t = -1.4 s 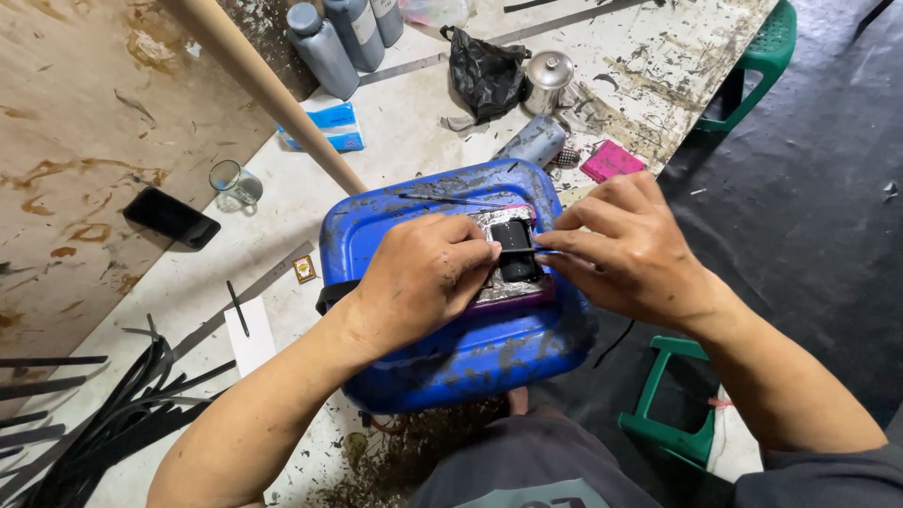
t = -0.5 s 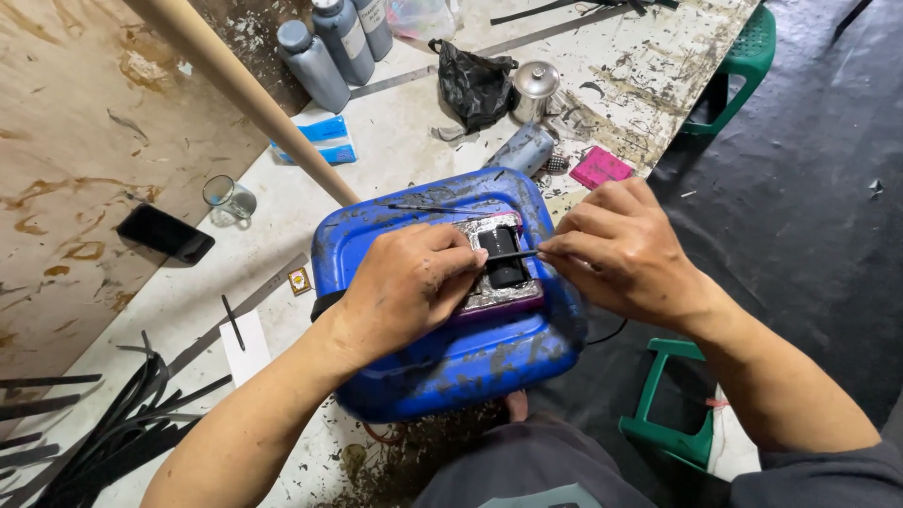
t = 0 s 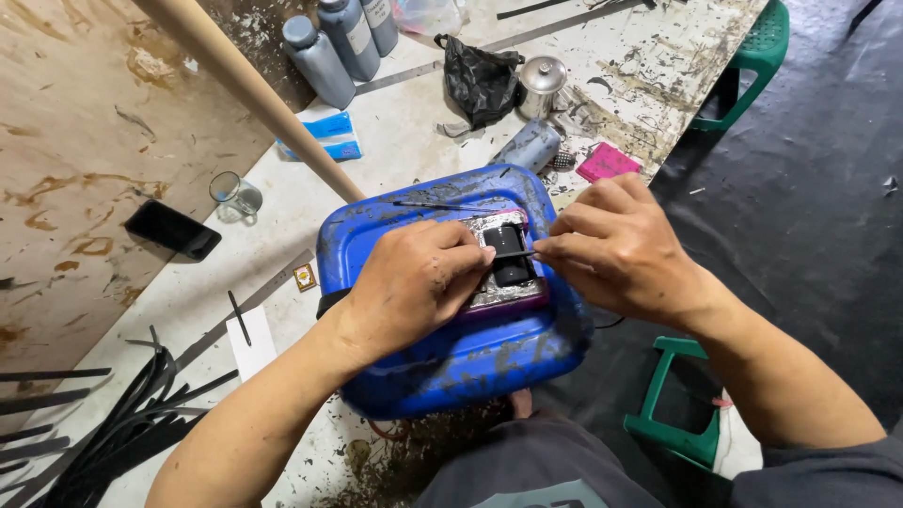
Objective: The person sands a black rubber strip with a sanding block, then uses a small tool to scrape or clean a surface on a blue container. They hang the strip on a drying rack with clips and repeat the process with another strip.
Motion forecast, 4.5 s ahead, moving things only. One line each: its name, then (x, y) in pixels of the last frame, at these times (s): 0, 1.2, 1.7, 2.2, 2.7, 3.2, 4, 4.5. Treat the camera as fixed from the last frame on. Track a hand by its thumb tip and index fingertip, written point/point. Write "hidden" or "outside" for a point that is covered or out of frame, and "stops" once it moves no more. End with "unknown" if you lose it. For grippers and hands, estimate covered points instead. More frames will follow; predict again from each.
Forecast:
right hand: (540, 251)/(542, 253) (558, 251)/(563, 249) (548, 251)/(555, 245) (542, 255)/(545, 250) (542, 254)/(537, 249) (549, 253)/(550, 247) (525, 252)/(523, 252) (519, 253)/(521, 251)

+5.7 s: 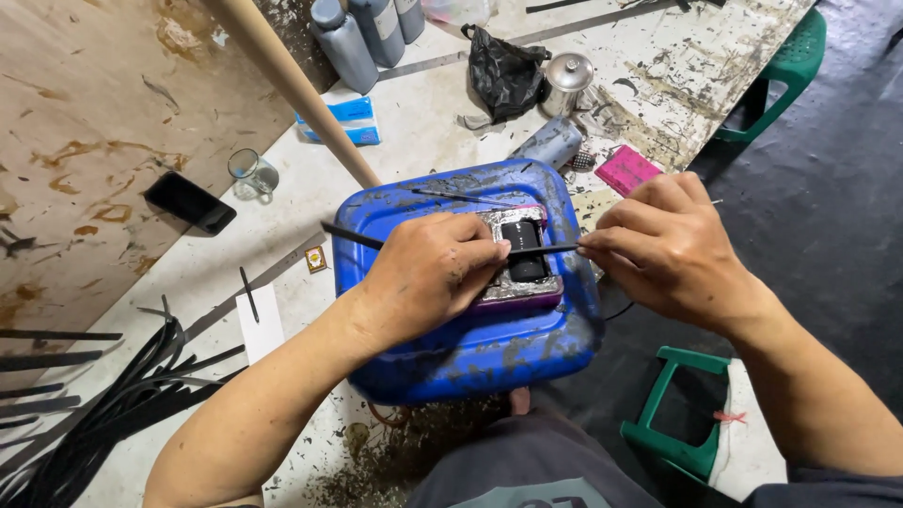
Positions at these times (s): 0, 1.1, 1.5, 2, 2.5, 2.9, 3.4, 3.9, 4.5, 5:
black rubber strip: (557, 248) (554, 247) (555, 249) (541, 250) (560, 248) (579, 248) (598, 245) (616, 267) (599, 420) outside
left hand: (504, 259)/(504, 261) (506, 258)/(502, 258) (507, 259)/(505, 260) (509, 261)/(506, 258) (499, 266)/(528, 247) (493, 273)/(550, 244) (495, 262)/(568, 238) (540, 290)/(543, 256) (574, 438)/(569, 447) outside
right hand: (579, 250)/(588, 245) (571, 246)/(578, 241) (574, 252)/(581, 247) (558, 253)/(557, 242) (575, 248)/(579, 242) (598, 246)/(601, 242) (615, 244)/(620, 241) (644, 265)/(648, 261) (632, 427)/(635, 425) outside

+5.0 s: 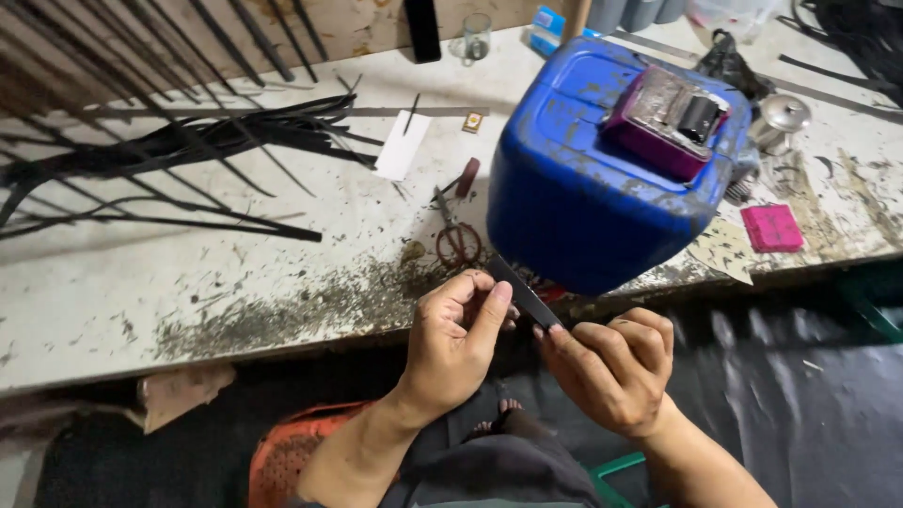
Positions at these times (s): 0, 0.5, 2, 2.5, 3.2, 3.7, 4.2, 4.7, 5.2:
black rubber strip: (533, 303) (468, 362) (437, 448) (379, 492) outside outside outside outside outside
left hand: (505, 287)/(503, 310) (434, 355)/(443, 375) (335, 507)/outside outside outside outside outside outside outside
right hand: (540, 333)/(554, 336) (477, 386)/(507, 380) (484, 429)/(490, 425) (441, 428)/(452, 422) (316, 422)/(324, 420) (222, 399)/(229, 397) (153, 381)/(159, 376) (89, 376)/(97, 376) (29, 387)/(43, 387)

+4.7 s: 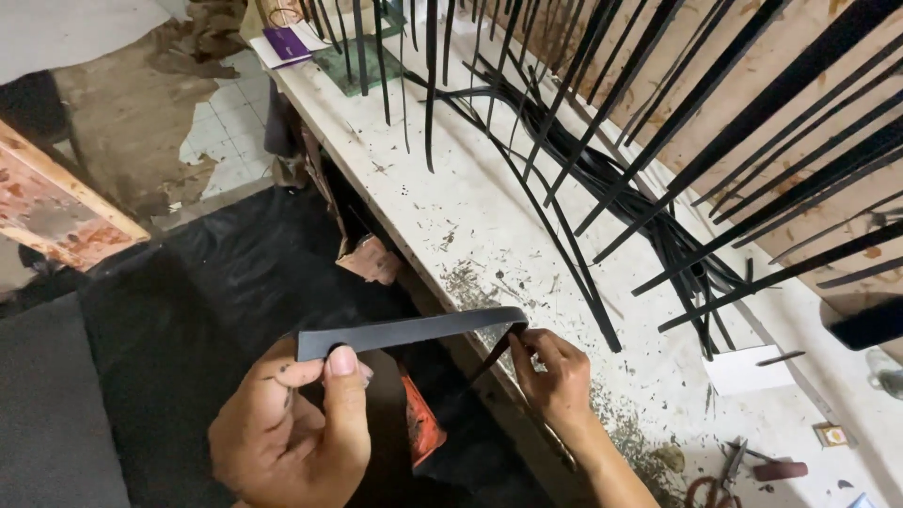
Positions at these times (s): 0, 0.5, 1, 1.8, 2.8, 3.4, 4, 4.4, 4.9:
black rubber strip: (451, 323) (422, 244) outside hidden hidden hidden hidden hidden hidden
left hand: (335, 346)/(333, 377) (305, 204)/(295, 224) unknown
right hand: (512, 340)/(516, 347) (484, 304)/(491, 316) (610, 103)/(629, 133) outside unknown

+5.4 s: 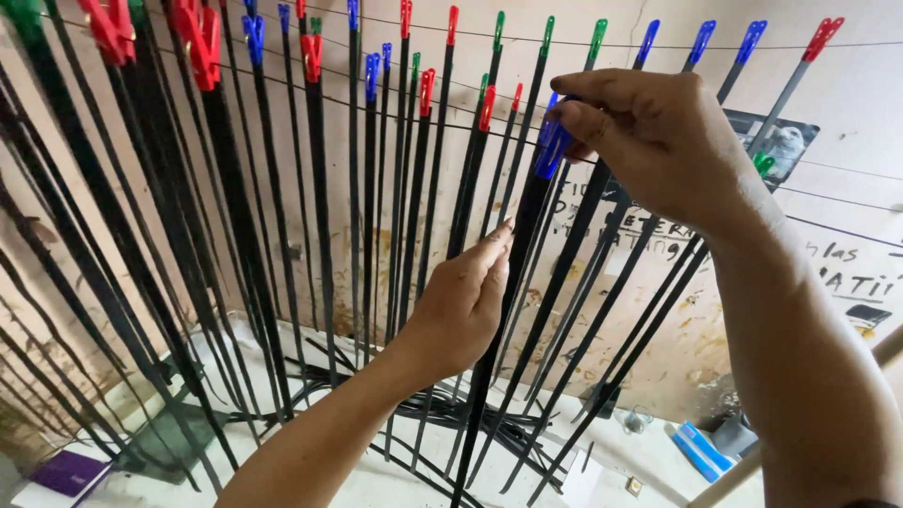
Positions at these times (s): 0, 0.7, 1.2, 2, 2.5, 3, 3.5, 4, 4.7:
black rubber strip: (491, 339) (348, 331) (292, 342) (270, 330) (283, 307) (286, 296) (286, 327) (286, 327) hidden
blue clothes peg: (552, 141) (392, 114) (327, 92) (301, 79) (292, 86) (292, 86) hidden hidden hidden
left hand: (507, 260)/(510, 220) (381, 288)/(389, 245) (340, 297)/(341, 251) (326, 306)/(322, 258) (323, 309)/(321, 263) (316, 325)/(316, 274) (317, 371)/(323, 335) (425, 490)/(468, 466) outside/(440, 492)
right hand: (566, 117)/(557, 84) (388, 78)/(385, 61) (312, 55)/(318, 54) (295, 33)/(329, 68) (359, 114)/(353, 100) (405, 273)/(392, 261) (401, 349)/(401, 345) outside outside

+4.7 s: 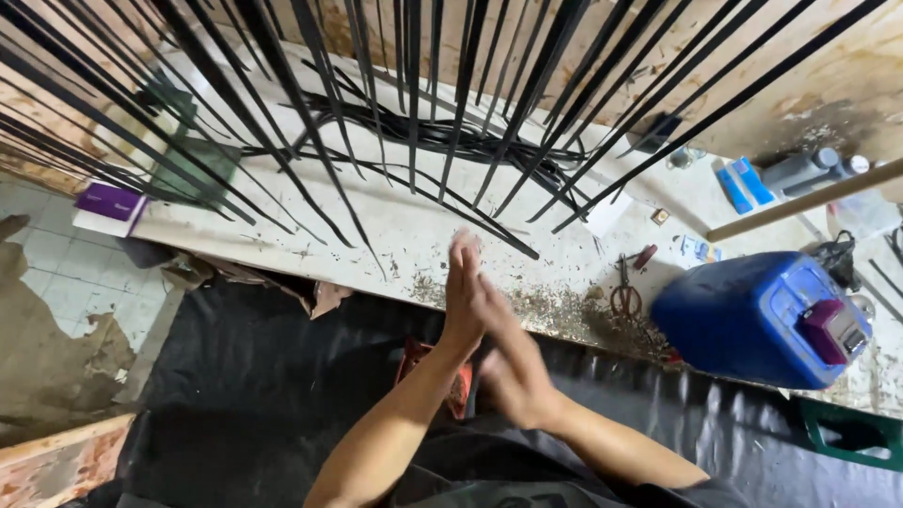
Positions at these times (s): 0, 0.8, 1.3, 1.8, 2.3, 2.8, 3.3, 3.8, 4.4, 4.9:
black rubber strip: (388, 176) (388, 176) (388, 176) (388, 176) (388, 176) (405, 185) (477, 215) (524, 244) (541, 250) (544, 255)
left hand: (482, 272)/(469, 233) (560, 351)/(557, 328) (531, 346)/(557, 325) (548, 332)/(546, 334) (530, 285)/(533, 295) (525, 254)/(528, 260) (598, 263)/(602, 254) (665, 276)/(672, 271) (675, 276)/(681, 267) (674, 272)/(681, 265)
right hand: (486, 363)/(473, 299) (569, 350)/(540, 339) (567, 329)/(564, 319) (560, 318)/(562, 325) (528, 263)/(528, 257) (516, 256)/(521, 252) (600, 267)/(606, 261) (654, 274)/(659, 270) (676, 273)/(679, 264) (681, 266)/(682, 260)

